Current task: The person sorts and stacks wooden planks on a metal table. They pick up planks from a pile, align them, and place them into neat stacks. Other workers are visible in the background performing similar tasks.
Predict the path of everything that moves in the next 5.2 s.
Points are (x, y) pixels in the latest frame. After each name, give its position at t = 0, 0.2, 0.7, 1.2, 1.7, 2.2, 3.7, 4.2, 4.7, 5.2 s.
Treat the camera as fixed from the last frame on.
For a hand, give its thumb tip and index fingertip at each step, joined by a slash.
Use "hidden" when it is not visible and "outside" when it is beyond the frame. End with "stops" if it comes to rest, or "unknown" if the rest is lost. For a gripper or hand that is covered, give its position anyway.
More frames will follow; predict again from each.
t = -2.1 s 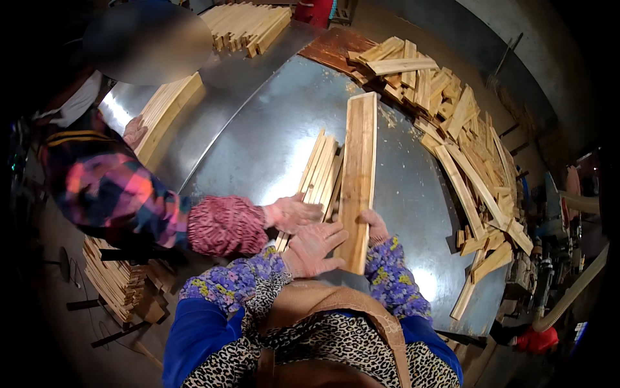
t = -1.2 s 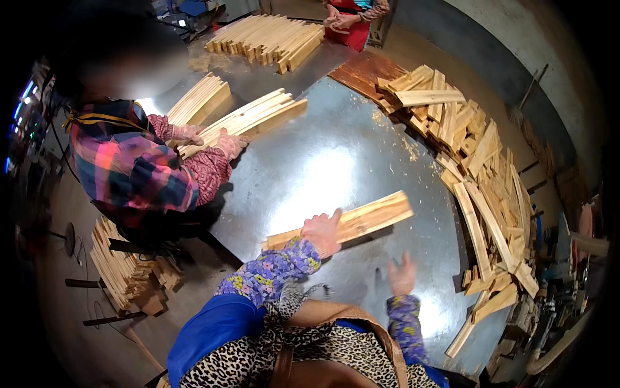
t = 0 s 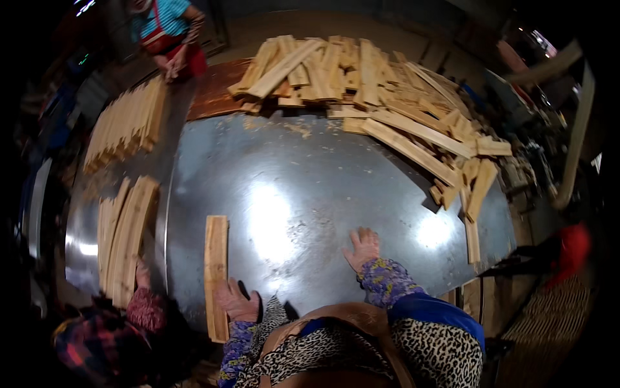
left hand: (254, 292)/(232, 277) (286, 276)/(267, 262) (288, 272)/(272, 259) (295, 269)/(280, 256) (290, 274)/(273, 262) (290, 272)/(274, 260) (288, 272)/(271, 258) (283, 273)/(267, 260) (304, 241)/(288, 228) (307, 217)/(296, 200)
right hand: (346, 248)/(355, 233) (350, 242)/(359, 225) (353, 241)/(363, 223) (352, 238)/(363, 218) (332, 232)/(343, 214) (335, 234)/(346, 213) (329, 233)/(339, 213) (328, 232)/(336, 212) (428, 126)/(432, 123) (423, 133)/(424, 130)

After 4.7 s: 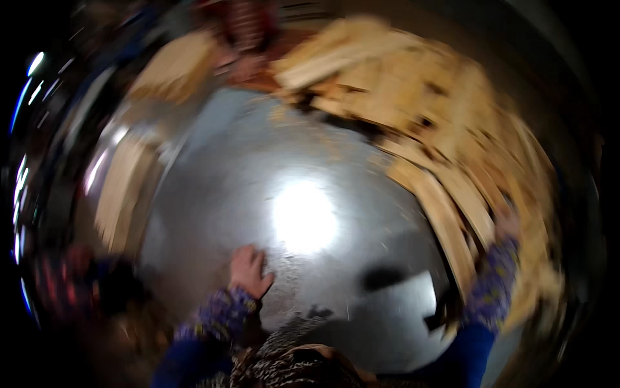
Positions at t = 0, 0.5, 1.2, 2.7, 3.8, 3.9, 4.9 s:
orange-brown wooden plank: hidden hidden (348, 283) (215, 213) (192, 121) stops
pale wooden plank: hidden hidden (330, 330) (286, 278) (239, 239) (236, 238) (231, 237)
knotty wooden plank: hidden hidden (326, 264) (326, 264) (326, 250) (323, 249) (230, 246)
light wooden plank: hidden hidden (285, 183) (285, 183) (285, 183) (285, 183) (241, 244)
left hand: (270, 275)/(261, 252) (287, 253)/(283, 228) (225, 256)/(225, 240) (197, 221)/(201, 219) (218, 252)/(233, 257) (217, 252)/(232, 258) (211, 246)/(243, 261)
right hand: (498, 209)/(503, 206) (487, 211)/(490, 207) (388, 322)/(402, 290) (287, 321)/(285, 309) (333, 318)/(361, 301) (333, 319)/(362, 300) (257, 311)/(266, 294)

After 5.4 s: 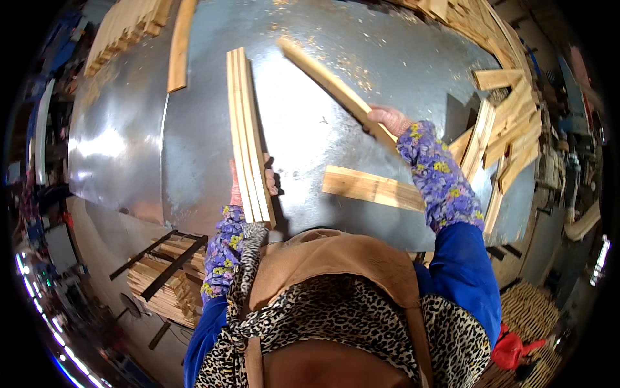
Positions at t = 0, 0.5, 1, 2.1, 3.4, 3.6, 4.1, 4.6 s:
orange-brown wooden plank: (180, 41) (180, 41) (180, 41) (180, 41) (180, 41) (180, 41) (177, 47) outside
pale wooden plank: (237, 138) (261, 148) (260, 154) (214, 173) (218, 152) (214, 142) (219, 152) (222, 140)
knotty wooden plank: (245, 137) (273, 147) (274, 152) (214, 170) hidden hidden hidden hidden
light wooden plank: (253, 136) (280, 141) (283, 145) (227, 159) hidden hidden hidden hidden
yellowish wooden plank: (341, 95) (288, 139) (295, 140) hidden hidden hidden hidden hidden
streaked wooden plank: (376, 188) (376, 188) (367, 145) (281, 118) (163, 73) (157, 112) stops
left hand: (226, 159)/(268, 157) (257, 154)/(284, 153) (254, 163)/(275, 162) (221, 203)/(223, 182) (231, 200)/(233, 185) (234, 203)/(231, 184) (230, 210)/(228, 191) (225, 198)/(225, 181)
right hand: (370, 118)/(361, 118) (310, 173)/(314, 157) (383, 170)/(386, 155) (288, 153)/(305, 120) (151, 121)/(168, 87) (153, 163)/(158, 133) (178, 88)/(190, 65) (172, 33)/(175, 29)

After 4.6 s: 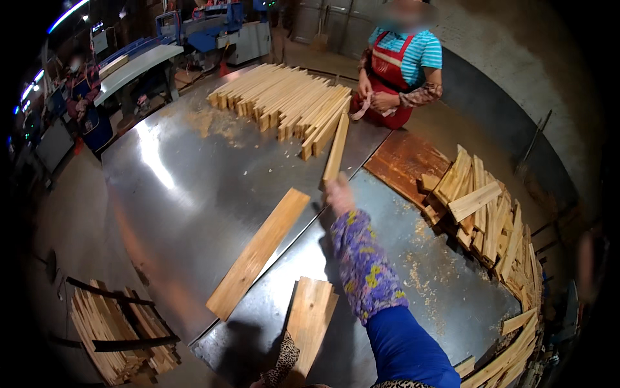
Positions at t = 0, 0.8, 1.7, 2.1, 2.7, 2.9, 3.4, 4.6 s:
orange-brown wooden plank: (337, 147) (324, 149) stops
pale wooden plank: (305, 330) (342, 345) (354, 348) (323, 330) (324, 323) (326, 323) (325, 335) (322, 337)
knotty wooden plank: hidden hidden (359, 349) (328, 331) (329, 325) (330, 325) (330, 337) (333, 336)
light wooden plank: hidden hidden (363, 350) (333, 332) (333, 326) (334, 326) (334, 338) (340, 338)
yellowish wooden plank: hidden hidden (366, 349) (336, 331) (336, 327) (337, 327) (338, 336) (349, 336)
pale plank with dark knots: (463, 369) outside (435, 387) (429, 373) (387, 352) (382, 362) (385, 371) (225, 312)
left hand: (286, 382)/(285, 363) (322, 382)/(305, 355) (341, 384)/(328, 359) (308, 371)/(291, 344) (306, 369)/(290, 340) (307, 369)/(290, 339) (316, 373)/(306, 341) (306, 371)/(289, 341)
right hand: (318, 186)/(319, 180) (423, 383)/(444, 384) (431, 360)/(428, 352) (428, 331)/(422, 313) (403, 319)/(377, 317) (394, 335)/(372, 332) (386, 367)/(382, 352) (339, 345)/(365, 337)

